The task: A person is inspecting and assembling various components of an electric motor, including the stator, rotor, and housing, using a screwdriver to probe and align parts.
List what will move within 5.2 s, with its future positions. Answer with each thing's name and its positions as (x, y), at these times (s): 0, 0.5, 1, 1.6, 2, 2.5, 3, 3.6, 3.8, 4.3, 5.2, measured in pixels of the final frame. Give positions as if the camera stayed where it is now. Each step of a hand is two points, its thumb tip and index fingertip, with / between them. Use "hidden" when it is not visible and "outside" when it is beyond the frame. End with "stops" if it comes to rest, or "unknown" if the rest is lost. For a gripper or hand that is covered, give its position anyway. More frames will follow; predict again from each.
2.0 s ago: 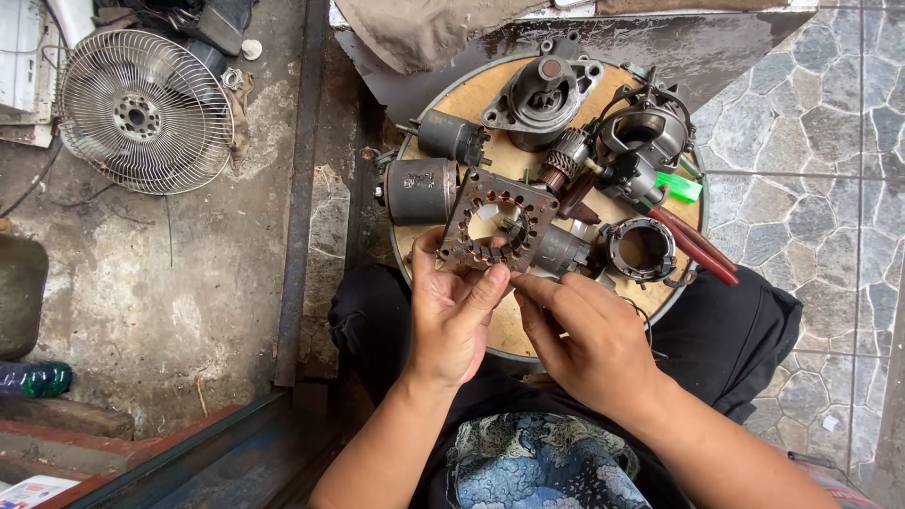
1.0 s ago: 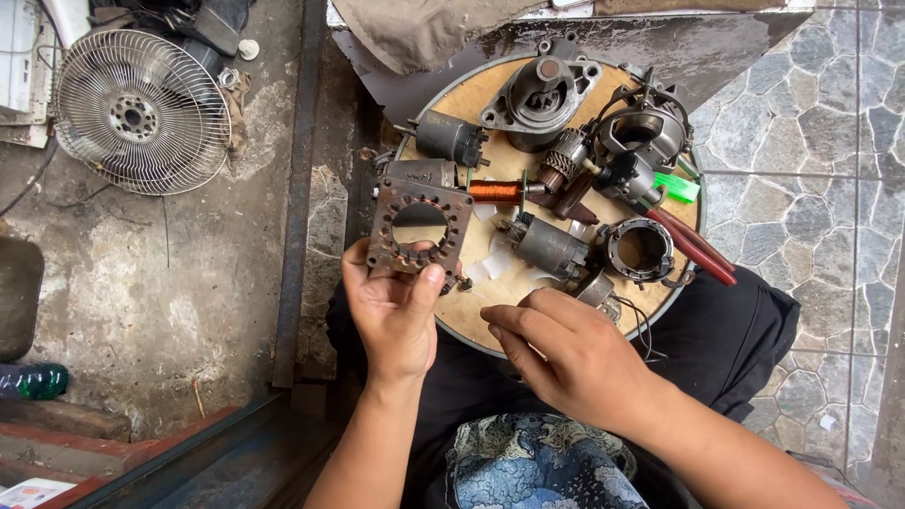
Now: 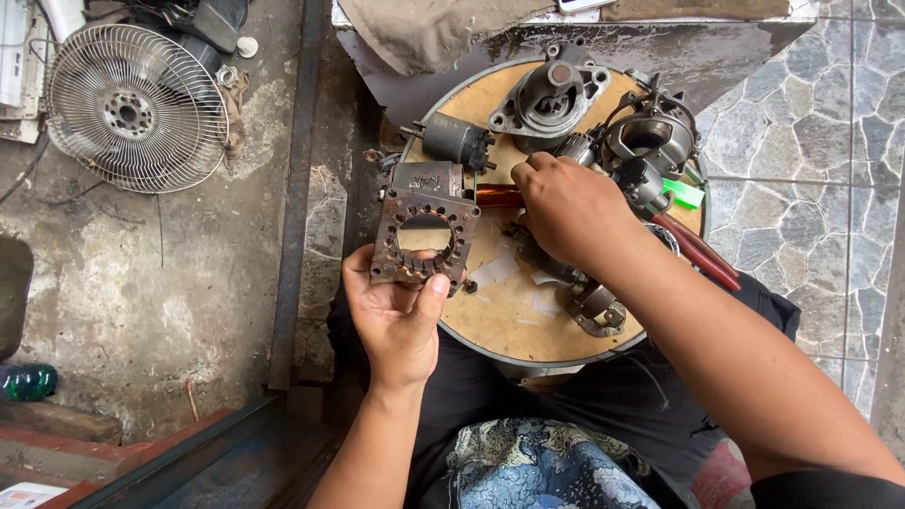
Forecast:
square metal stator core: (424, 239) (428, 232) (419, 235) (430, 239) (418, 230) (450, 227) (468, 232) (495, 243) (498, 241) (491, 234) (469, 231)
left hand: (442, 278)/(383, 249) (448, 267)/(392, 245) (437, 273)/(381, 248) (451, 277)/(393, 254) (440, 263)/(382, 244) (464, 273)/(422, 240) (482, 279)/(434, 243) (497, 290)/(453, 257) (500, 290)/(458, 254) (494, 285)/(455, 242) (481, 277)/(431, 245)
right hand: (532, 221)/(535, 195) (535, 222)/(537, 191) (534, 201)/(537, 189) (543, 212)/(539, 191) (534, 201)/(536, 194) (524, 265)/(528, 260) (516, 297)/(512, 284) (521, 303)/(526, 281) (523, 297)/(527, 285) (521, 306)/(525, 297) (513, 319)/(512, 314)

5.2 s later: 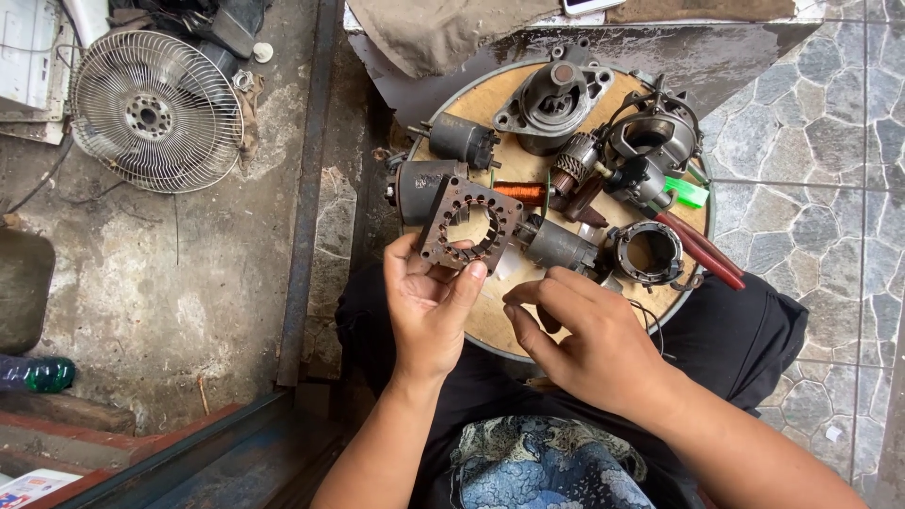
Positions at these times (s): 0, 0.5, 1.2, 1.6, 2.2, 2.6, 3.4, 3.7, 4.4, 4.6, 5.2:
square metal stator core: (470, 225) (473, 228) (481, 227) (483, 239) (500, 292) (500, 295) (500, 289) (506, 282) stops
left hand: (481, 269)/(433, 238) (471, 271)/(426, 229) (475, 267)/(439, 222) (482, 281)/(437, 235) (470, 313)/(485, 303) (480, 309)/(497, 311) (489, 293)/(496, 300) (483, 301)/(492, 297) (481, 323)/(481, 295) (481, 317)/(479, 290) (489, 312)/(485, 284)
right hand: (511, 309)/(509, 304) (523, 293)/(516, 284) (518, 273)/(533, 276) (517, 260)/(539, 237) (536, 263)/(526, 266) (530, 250)/(538, 259) (506, 274)/(506, 274) (523, 258)/(527, 259) (610, 187)/(609, 177) (609, 186)/(600, 165) (608, 179)/(599, 154)

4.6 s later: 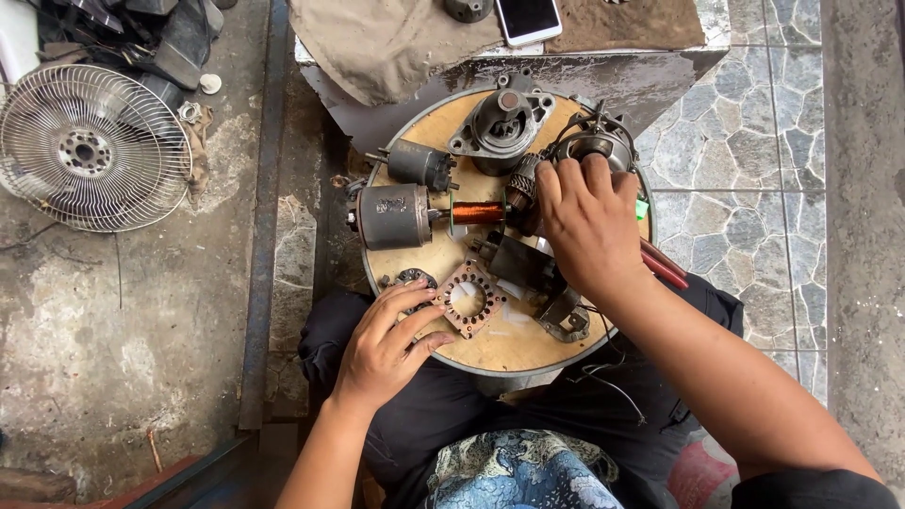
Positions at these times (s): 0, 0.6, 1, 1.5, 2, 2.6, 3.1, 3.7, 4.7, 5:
fan motor housing with gearbox and shaft: (593, 153) (591, 150) (600, 141) (622, 130) (547, 214) (441, 250) (390, 301) (424, 282) (414, 270) (427, 286)
brown-handled screwdriver: (544, 203) (544, 203) (544, 203) (544, 203) (544, 203) (544, 203) (566, 175) (557, 171) (677, 154) (586, 231)
left hand: (451, 332)/(446, 306) (458, 326)/(452, 299) (456, 321)/(450, 293) (479, 295)/(462, 262) (514, 285)/(479, 132) (396, 319)/(413, 224) (350, 351)/(379, 260) (425, 348)/(402, 247) (406, 327)/(383, 246) (438, 348)/(391, 252)
right hand: (561, 198)/(550, 179) (559, 191)/(548, 169) (573, 197)/(564, 161) (590, 191)/(608, 132) (567, 255)/(543, 162) (560, 155)/(546, 67) (551, 219)/(536, 218) (531, 218)/(532, 223) (717, 140)/(730, 89) (548, 243)/(540, 165)

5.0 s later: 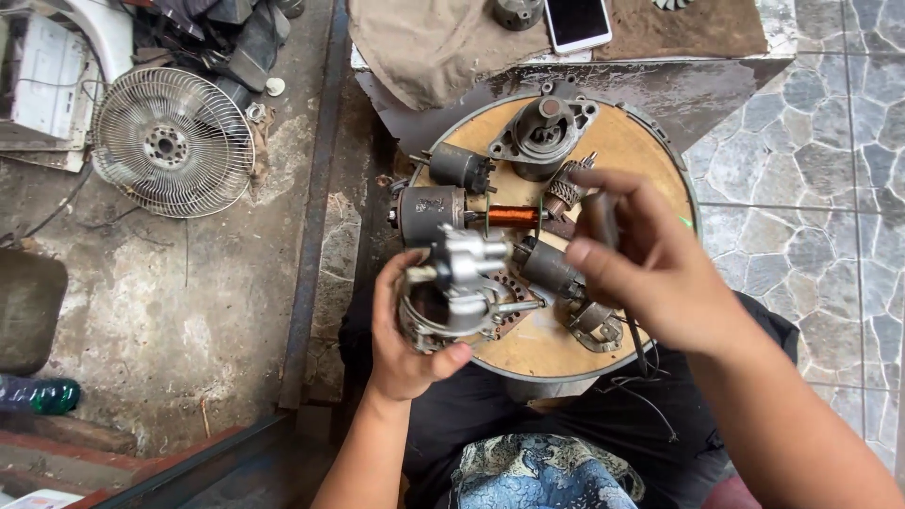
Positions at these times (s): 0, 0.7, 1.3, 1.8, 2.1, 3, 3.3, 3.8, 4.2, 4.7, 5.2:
fan motor housing with gearbox and shaft: (452, 290) (473, 303) (461, 294) (471, 297) (475, 290) (451, 287) (462, 276) (515, 272) (514, 273) (509, 285) (491, 290)
brown-handled screwdriver: (611, 247) (563, 275) (605, 269) (748, 311) (715, 334) (615, 300) (563, 321) (603, 311) (611, 295) (603, 302) (585, 320)
left hand: (460, 350)/(422, 256) (461, 359)/(466, 249) (420, 317)/(456, 274) (469, 346)/(489, 274) (491, 338)/(451, 245) (440, 315)/(453, 244) (477, 316)/(450, 231) (505, 332)/(487, 228) (510, 338)/(511, 248) (492, 351)/(499, 242) (500, 337)/(462, 224)
right hand: (573, 257)/(570, 180) (522, 304)/(526, 270) (609, 277)/(593, 197) (729, 336)/(806, 269) (714, 372)/(800, 309) (589, 342)/(591, 307) (526, 371)/(548, 276) (547, 331)/(573, 266) (554, 332)/(568, 271) (544, 344)/(558, 279) (535, 357)/(555, 278)

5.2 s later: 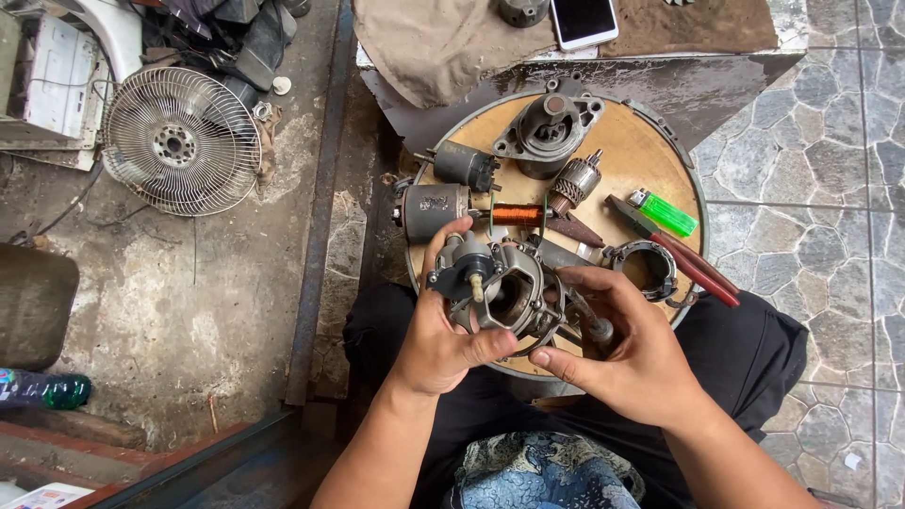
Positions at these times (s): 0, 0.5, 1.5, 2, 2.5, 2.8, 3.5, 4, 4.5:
fan motor housing with gearbox and shaft: (498, 290) (478, 280) (455, 249) (460, 247) (458, 248) (457, 250) (455, 256) (451, 255) (448, 257)
brown-handled screwdriver: (593, 321) (604, 300) (578, 307) (579, 305) (582, 307) (582, 308) (576, 317) (569, 317) (564, 324)
left hand: (507, 337)/(469, 223) (513, 323)/(435, 231) (502, 292)/(410, 221) (508, 282)/(425, 227) (511, 282)/(422, 233) (508, 284)/(419, 233) (503, 291)/(419, 246) (499, 292)/(418, 246) (493, 295)/(413, 250)
right hand: (541, 358)/(562, 278) (565, 331)/(583, 264) (591, 337)/(597, 305) (593, 332)/(599, 306) (595, 330)/(603, 306) (594, 334)/(599, 309) (605, 320)/(581, 325) (590, 329)/(577, 331) (578, 344)/(571, 329)

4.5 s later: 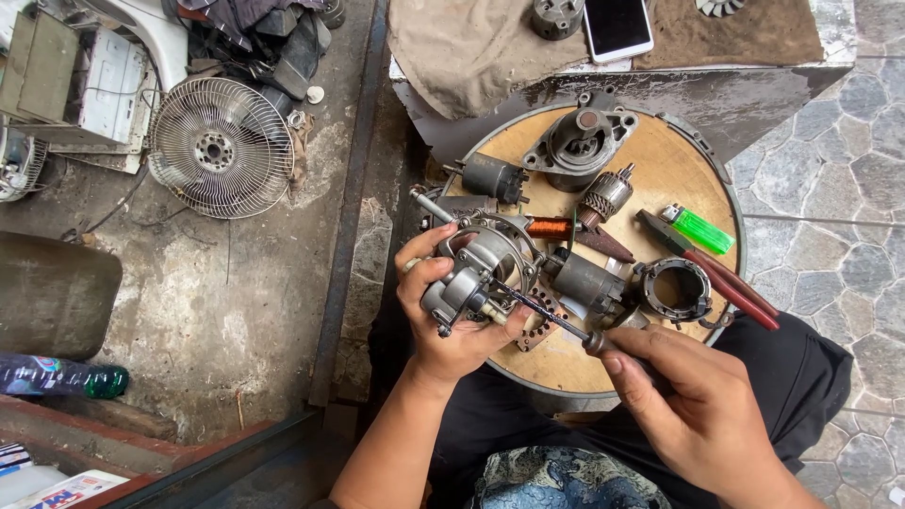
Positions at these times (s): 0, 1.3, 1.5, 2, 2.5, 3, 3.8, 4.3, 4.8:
fan motor housing with gearbox and shaft: (479, 271) (426, 269) (403, 268) (400, 273) (417, 294) (420, 304) (467, 284) stops
brown-handled screwdriver: (595, 342) (663, 276) (628, 277) (554, 203) (525, 184) (659, 193) (609, 332) (596, 336) (592, 337)
left hand: (523, 311)/(446, 264) (449, 308)/(353, 240) (411, 305)/(321, 227) (341, 298)/(355, 211) (361, 324)/(386, 218) (366, 332)/(402, 218) (512, 322)/(429, 242) (517, 316)/(431, 243) (520, 309)/(425, 244)
right hand: (609, 364)/(602, 347) (622, 310)/(641, 291) (597, 299)/(608, 270) (523, 245)/(514, 194) (491, 224)/(510, 219) (623, 212)/(624, 209) (629, 369)/(621, 329) (612, 369)/(604, 333) (608, 372)/(606, 333)

